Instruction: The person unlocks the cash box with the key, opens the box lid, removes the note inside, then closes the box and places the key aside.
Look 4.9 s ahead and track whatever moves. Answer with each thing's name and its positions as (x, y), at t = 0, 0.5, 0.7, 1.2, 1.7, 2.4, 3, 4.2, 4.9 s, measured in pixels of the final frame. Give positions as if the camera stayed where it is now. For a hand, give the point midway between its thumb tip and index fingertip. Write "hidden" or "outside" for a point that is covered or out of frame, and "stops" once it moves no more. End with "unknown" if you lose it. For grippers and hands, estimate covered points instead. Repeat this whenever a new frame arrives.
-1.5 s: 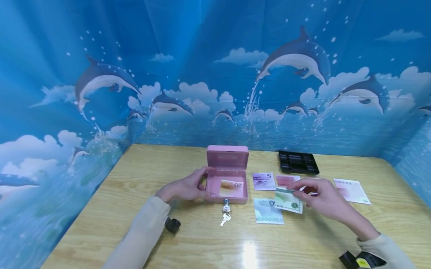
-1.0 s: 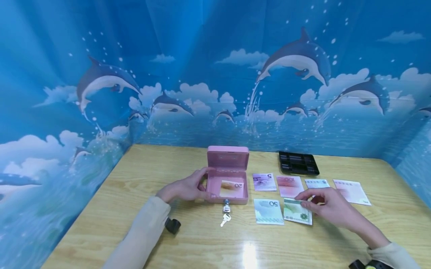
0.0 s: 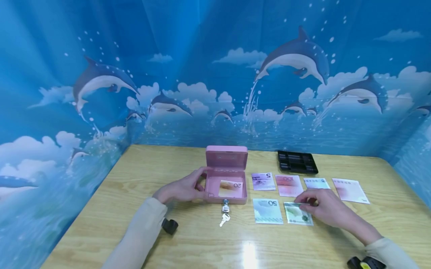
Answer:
right hand: (297, 207) (296, 208) (296, 208) (291, 197) (271, 190) (253, 189) (239, 185) (230, 184) (232, 186)

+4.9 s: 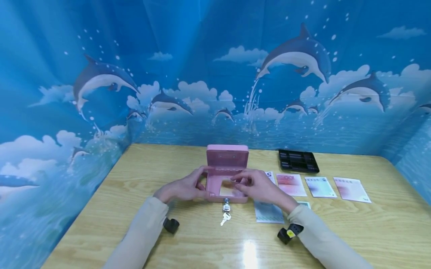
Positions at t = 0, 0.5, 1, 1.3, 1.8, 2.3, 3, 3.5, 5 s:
orange 20 banknote: (230, 188) (230, 188) (231, 188) (234, 185) (239, 183) (257, 189) (288, 194) (307, 201) (337, 214)
right hand: (232, 185) (233, 185) (233, 183) (236, 179) (242, 174) (260, 179) (291, 184) (309, 189) (335, 202)

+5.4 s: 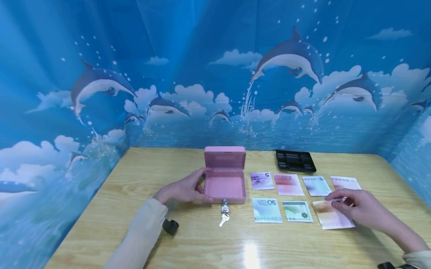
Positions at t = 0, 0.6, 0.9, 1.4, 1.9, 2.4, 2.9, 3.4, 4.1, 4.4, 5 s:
right hand: (330, 204) (327, 206) (325, 205) (326, 204) (327, 202) (319, 181) (305, 165) (298, 163) (295, 163) stops

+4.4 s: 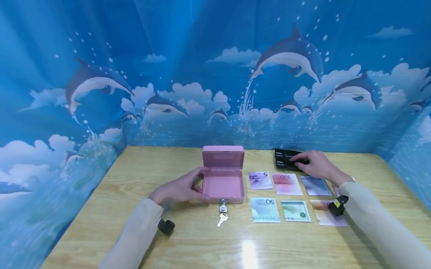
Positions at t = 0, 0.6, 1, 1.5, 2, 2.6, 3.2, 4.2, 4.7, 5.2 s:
black coin tray: (293, 161) (293, 160) (292, 161) (287, 166) (280, 172) (270, 181) (258, 184) (237, 183) (226, 183) (222, 183)
right hand: (293, 163) (292, 161) (293, 164) (288, 168) (280, 175) (271, 185) (257, 187) (236, 186) (227, 185) (222, 187)

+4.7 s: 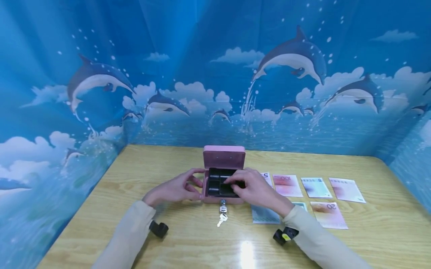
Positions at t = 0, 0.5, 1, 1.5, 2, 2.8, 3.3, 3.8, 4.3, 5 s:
left hand: (204, 184) (203, 183) (204, 182) (205, 182) (204, 182) (200, 155) (206, 147) (206, 149) (206, 155) (206, 167)
right hand: (227, 186) (223, 187) (222, 187) (222, 187) (222, 188) (238, 166) (243, 149) (240, 149) (240, 155) (240, 168)

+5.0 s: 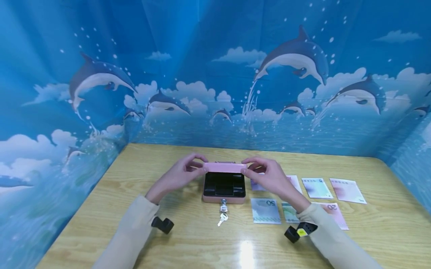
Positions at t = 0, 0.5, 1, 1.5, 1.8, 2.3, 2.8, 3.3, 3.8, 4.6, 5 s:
left hand: (207, 166) (207, 175) (206, 185) (206, 188) (208, 185) (212, 177) (212, 178) (212, 177) (212, 177) (213, 180) (214, 180)
right hand: (241, 167) (242, 177) (240, 186) (240, 192) (240, 190) (230, 199) (224, 212) (225, 215) (224, 214) (224, 219) (224, 219)

